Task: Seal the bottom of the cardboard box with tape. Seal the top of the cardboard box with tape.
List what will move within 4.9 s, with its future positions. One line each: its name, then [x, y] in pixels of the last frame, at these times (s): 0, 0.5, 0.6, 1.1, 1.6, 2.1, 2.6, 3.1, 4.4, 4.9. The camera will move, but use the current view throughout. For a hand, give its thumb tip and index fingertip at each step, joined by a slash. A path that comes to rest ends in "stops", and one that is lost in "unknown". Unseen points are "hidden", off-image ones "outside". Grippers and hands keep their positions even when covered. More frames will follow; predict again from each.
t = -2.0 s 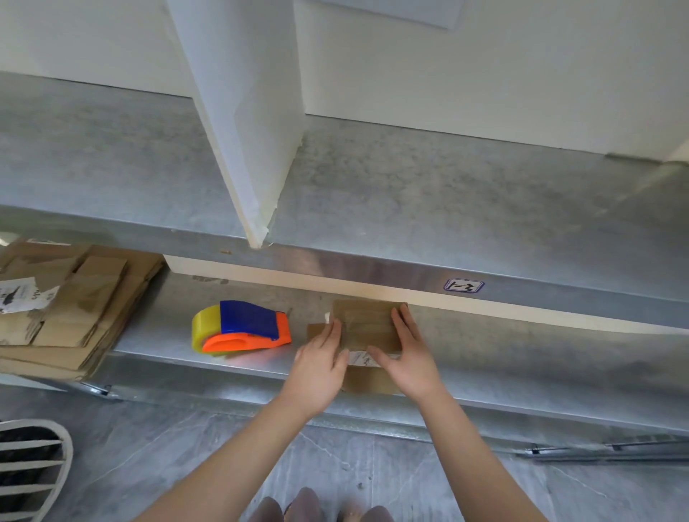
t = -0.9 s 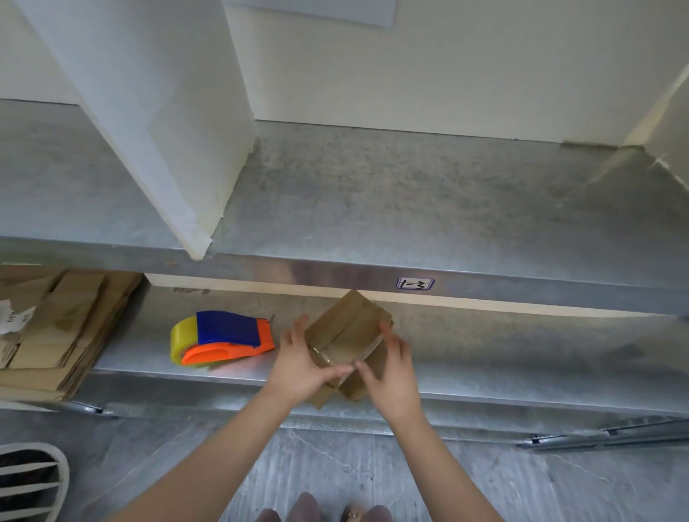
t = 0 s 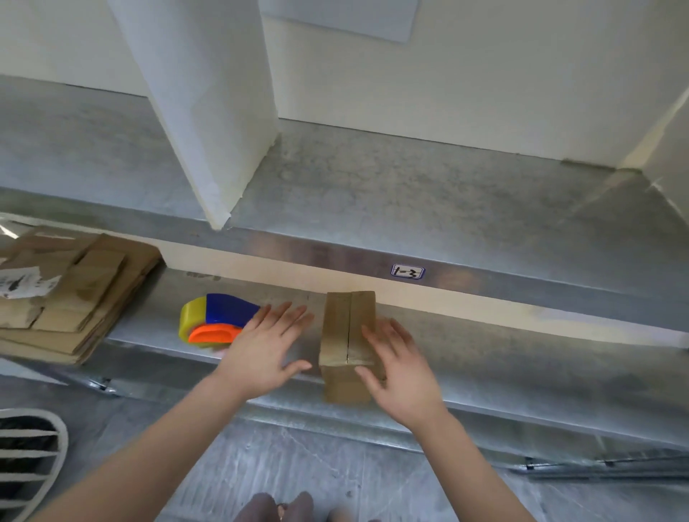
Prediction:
blue and orange tape dispenser: [223, 321] [226, 320] [226, 318] [223, 319] [199, 338] [261, 338] [311, 329] [290, 321] [293, 342] [293, 343]
left hand: [312, 363]/[308, 319] [205, 346]/[207, 291] [211, 342]/[213, 292] [204, 338]/[219, 294] [166, 356]/[193, 309] [227, 362]/[253, 304] [275, 345]/[313, 295] [271, 326]/[280, 267] [280, 331]/[273, 298] [280, 356]/[279, 296]
right hand: [357, 364]/[363, 327] [267, 359]/[279, 323] [267, 363]/[283, 330] [270, 363]/[294, 333] [261, 370]/[286, 330] [329, 383]/[343, 333] [348, 368]/[351, 342] [339, 365]/[358, 332] [348, 361]/[344, 368] [370, 357]/[369, 361]

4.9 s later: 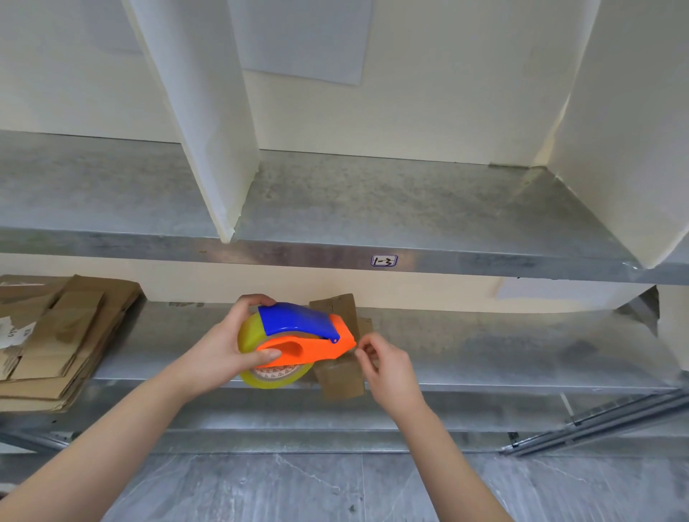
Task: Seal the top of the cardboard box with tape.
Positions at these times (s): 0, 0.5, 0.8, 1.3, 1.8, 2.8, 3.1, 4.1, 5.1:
blue and orange tape dispenser: [293, 342] [304, 328] [307, 326] [295, 328] [296, 346] [253, 334] [255, 326] [266, 336] [247, 339]
left hand: [283, 353]/[275, 302] [293, 350]/[284, 294] [284, 359]/[281, 302] [274, 359]/[272, 304] [276, 380]/[285, 317] [233, 361]/[239, 305] [237, 350]/[246, 299] [252, 362]/[257, 310] [229, 364]/[242, 311]
right hand: [360, 349]/[359, 353] [344, 337]/[345, 331] [353, 320]/[333, 327] [349, 324]/[337, 330] [362, 339]/[354, 343] [382, 317]/[378, 335] [376, 326]/[368, 337] [349, 341]/[360, 323] [330, 342]/[350, 311]

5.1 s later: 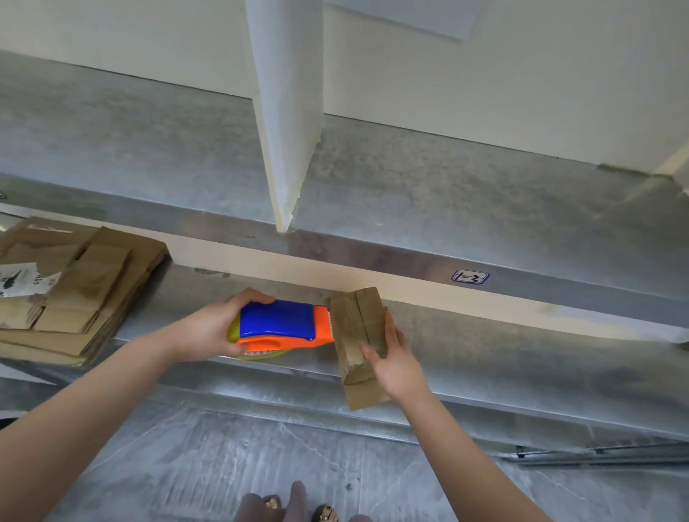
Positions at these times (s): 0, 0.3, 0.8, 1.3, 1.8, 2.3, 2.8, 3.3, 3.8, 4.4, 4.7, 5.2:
small brown cardboard box: [361, 344] [355, 342] [345, 341] stops
blue and orange tape dispenser: [278, 327] [268, 319] [275, 332] [253, 332] [258, 339] [281, 335] [284, 331] [282, 328] [286, 338] [282, 338] [273, 326] [249, 326]
left hand: [255, 350]/[276, 297] [237, 335]/[269, 292] [253, 361]/[272, 307] [228, 353]/[242, 310] [243, 363]/[265, 308] [281, 347]/[296, 305] [288, 334]/[304, 297] [275, 326]/[304, 294] [287, 363]/[289, 314] [286, 356]/[288, 326] [274, 345]/[280, 316] [249, 341]/[262, 287]
right hand: [363, 340]/[388, 309] [360, 339]/[381, 304] [329, 362]/[369, 306] [328, 360]/[371, 313] [327, 359]/[370, 312] [323, 356]/[368, 311] stops

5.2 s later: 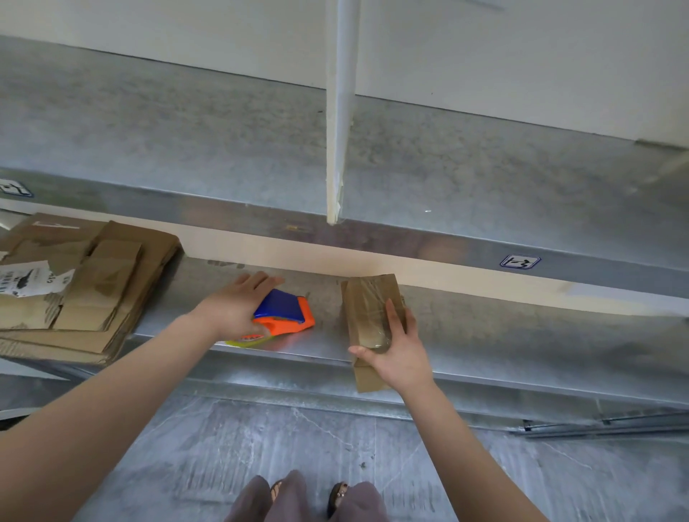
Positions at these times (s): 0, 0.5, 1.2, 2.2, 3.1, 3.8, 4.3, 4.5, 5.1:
small brown cardboard box: [375, 327] [376, 328] [385, 335] [382, 313] [372, 317] [367, 315] [377, 317] [382, 318] [476, 330]
left hand: [272, 331]/[281, 278] [382, 346]/[358, 301] [374, 316]/[364, 271] [373, 306]/[363, 294] [358, 344]/[346, 303] [364, 349]/[350, 308] [372, 356]/[352, 307] [368, 357]/[356, 304] [406, 365]/[417, 314]
right hand: [348, 344]/[387, 298] [363, 353]/[398, 304] [400, 347]/[412, 312] [415, 330]/[429, 315] [397, 352]/[420, 324] [398, 347]/[408, 315] [380, 356]/[405, 316] [384, 358]/[411, 319] [479, 380]/[515, 343]

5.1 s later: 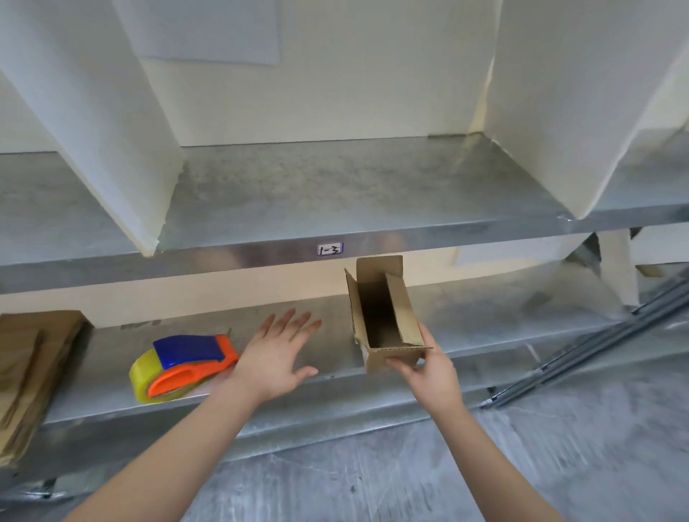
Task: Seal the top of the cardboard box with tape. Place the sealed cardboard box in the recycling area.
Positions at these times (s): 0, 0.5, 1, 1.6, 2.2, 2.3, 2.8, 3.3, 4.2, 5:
small brown cardboard box: [385, 317] [520, 309] [577, 290] [560, 285] [566, 286] stops
cardboard box with torn white label: [11, 375] [11, 375] [11, 375] [11, 375] [11, 375] [11, 375] [11, 375] [11, 375] outside outside
left hand: [318, 366]/[319, 318] [473, 357]/[462, 311] [584, 321]/[562, 286] [592, 309]/[570, 288] [530, 348]/[504, 323] [499, 359]/[474, 330] [227, 429]/[214, 384] outside outside outside
right hand: [385, 360]/[408, 319] [543, 352]/[560, 308] [609, 313]/[613, 290] [595, 314]/[600, 291] [598, 350]/[579, 319] [565, 359]/[545, 322] [288, 413]/[283, 359] outside outside/[27, 367] outside/[2, 360]

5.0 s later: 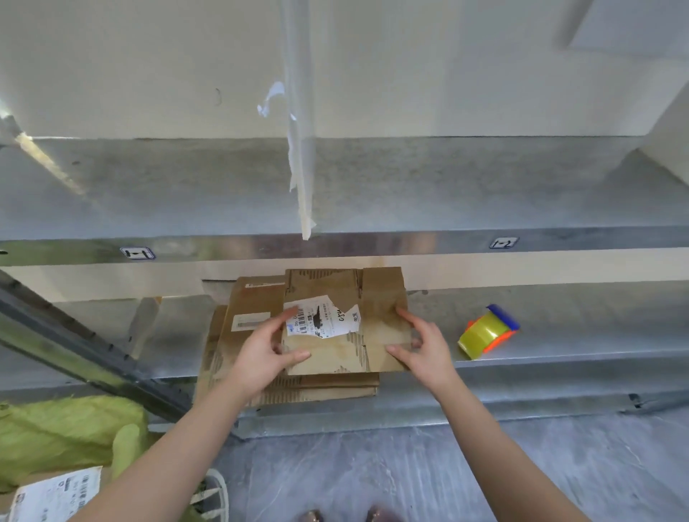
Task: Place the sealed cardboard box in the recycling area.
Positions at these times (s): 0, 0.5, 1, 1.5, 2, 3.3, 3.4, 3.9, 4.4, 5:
cardboard box with torn white label: [346, 321] [489, 336] [603, 330] [609, 324] [608, 309] [644, 306] [646, 305] [654, 308] [651, 311] [653, 325]
left hand: [312, 356]/[300, 305] [465, 379]/[442, 323] [596, 363]/[560, 319] [593, 347]/[566, 307] [608, 330]/[570, 289] [654, 322]/[617, 291] [655, 322]/[619, 289] [654, 311]/[637, 293] [639, 309]/[624, 287] [661, 319]/[636, 297]
right hand: [387, 349]/[396, 310] [537, 366]/[543, 321] [653, 359]/[651, 317] [651, 341]/[646, 309] [650, 327]/[642, 290] [672, 323]/[677, 291] [678, 321]/[675, 289] [680, 309]/[677, 295] [687, 307]/[671, 283] [676, 323]/[673, 301]

